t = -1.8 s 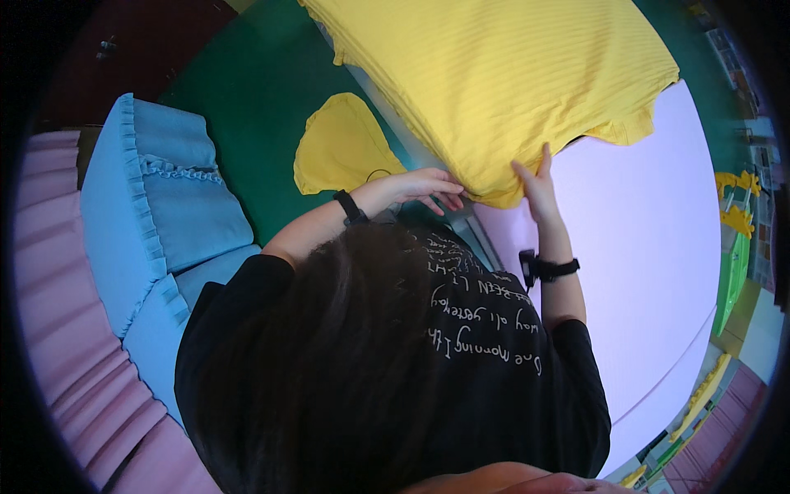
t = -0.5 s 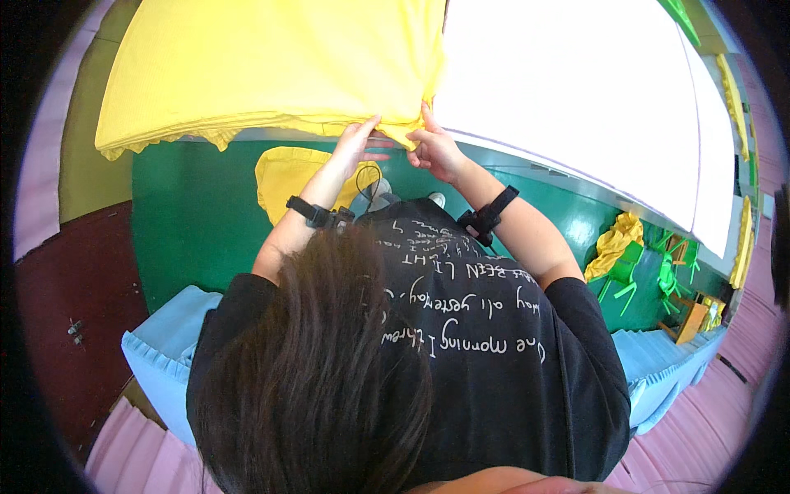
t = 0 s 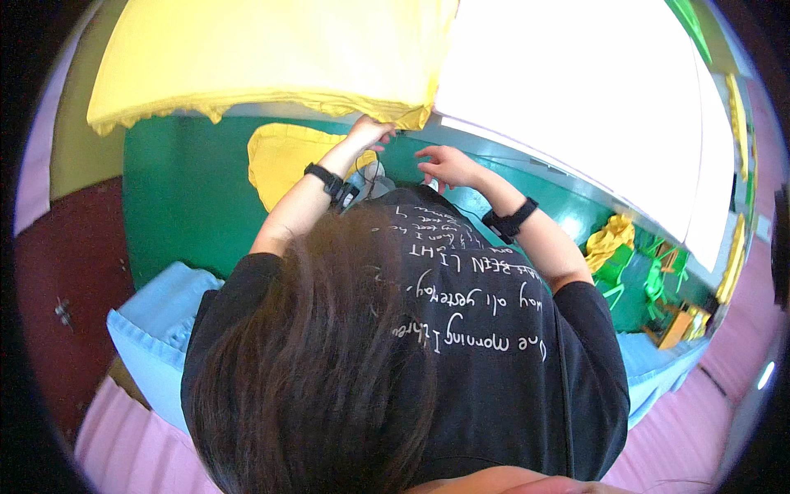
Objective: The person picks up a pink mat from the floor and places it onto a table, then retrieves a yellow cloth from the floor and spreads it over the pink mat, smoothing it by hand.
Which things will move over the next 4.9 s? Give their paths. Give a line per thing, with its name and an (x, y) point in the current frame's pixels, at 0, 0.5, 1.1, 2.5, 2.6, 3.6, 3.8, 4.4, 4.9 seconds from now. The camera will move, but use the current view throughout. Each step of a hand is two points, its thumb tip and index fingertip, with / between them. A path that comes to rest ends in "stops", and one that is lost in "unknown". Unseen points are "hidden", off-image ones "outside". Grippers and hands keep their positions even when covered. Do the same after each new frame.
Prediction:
yellow ruffled cloth: (290, 161) (290, 161) (290, 161) (341, 244) (343, 243) (662, 143) (642, 161) (631, 176) (645, 183)
left hand: (392, 123)/(390, 132) (329, 178)/(334, 176) (334, 209)/(337, 206) (342, 314)/(344, 307) (346, 315)/(346, 309) (465, 186)/(472, 168) (558, 173)/(560, 165) (597, 157)/(610, 148) (620, 111)/(619, 102)
right hand: (426, 171)/(422, 168) (435, 112)/(439, 76) (466, 94)/(462, 71) (320, 238)/(312, 236) (324, 242)/(315, 241) (677, 204)/(672, 188) (648, 216)/(644, 202) (655, 218)/(650, 204) (685, 225)/(686, 213)

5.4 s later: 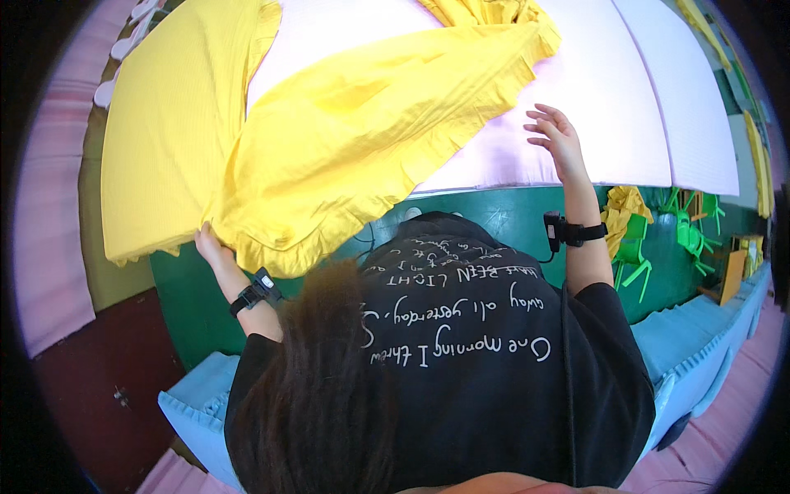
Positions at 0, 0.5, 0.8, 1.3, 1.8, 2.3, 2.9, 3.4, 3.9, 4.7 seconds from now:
yellow ruffled cloth: (377, 123) (388, 117) (412, 123) (413, 127) (388, 134) (344, 137) (317, 145) (277, 147) (302, 133) (364, 121)
left hand: (209, 217)/(209, 211) (265, 194)/(260, 191) (257, 172)/(252, 170) (232, 163)/(236, 166) (280, 220)/(254, 214) (248, 200)/(246, 195) (235, 195)/(240, 185) (218, 169)/(233, 155) (220, 152)/(237, 136) (248, 151)/(258, 145)
right hand: (538, 122)/(535, 106) (507, 80)/(502, 80) (589, 87)/(581, 89) (560, 172)/(556, 170) (477, 124)/(471, 121) (375, 170)/(372, 163) (323, 205)/(319, 187) (264, 204)/(244, 179) (259, 179)/(258, 164) (292, 172)/(298, 166)

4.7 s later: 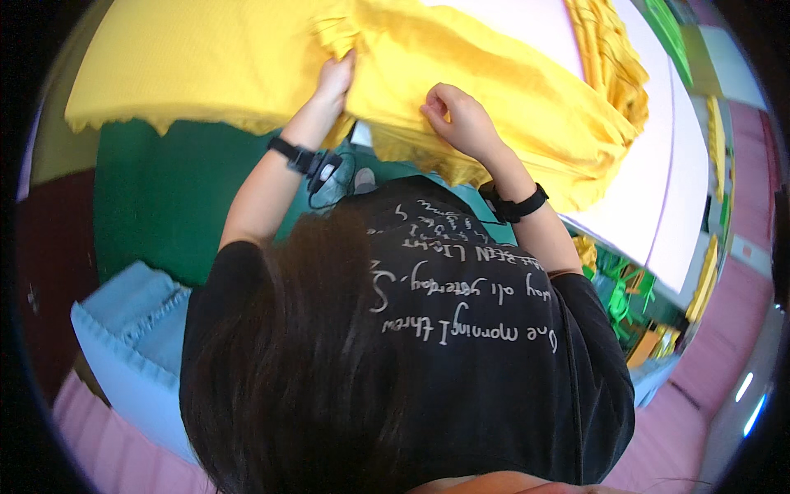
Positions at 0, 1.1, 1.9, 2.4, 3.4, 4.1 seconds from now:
yellow ruffled cloth: (506, 105) (582, 143) (570, 148) (621, 154) (611, 186) (610, 201)
left hand: (358, 47)/(365, 48) (551, 121)/(565, 98) (612, 154)/(615, 130) outside (586, 227)/(588, 219) (643, 211)/(648, 206)
right hand: (434, 108)/(442, 106) (613, 217)/(612, 221) (612, 167)/(618, 161) (659, 226)/(660, 223) (652, 223)/(652, 218) (631, 272)/(629, 267)

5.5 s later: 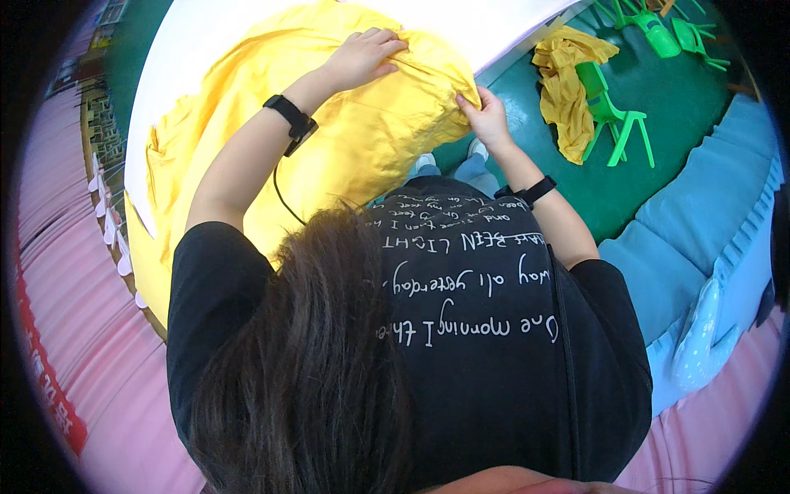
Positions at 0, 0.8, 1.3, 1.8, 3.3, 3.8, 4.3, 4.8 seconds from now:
yellow ruffled cloth: (327, 142) (328, 140) (290, 149) (263, 193) (209, 296) (213, 314) (216, 313) (209, 304)
left hand: (394, 62)/(404, 43) (398, 19)/(404, 12) (369, 107)/(370, 97) (311, 271)/(311, 267) (254, 336)/(251, 329) (245, 337)/(242, 331) (230, 328)/(228, 323) (223, 326)/(222, 319)
right hand: (459, 95)/(459, 89) (423, 76)/(409, 63) (441, 15)/outside (359, 75)/(344, 51) (227, 316)/(217, 304) (219, 320)/(218, 312) (206, 318)/(205, 312) (201, 312)/(200, 305)

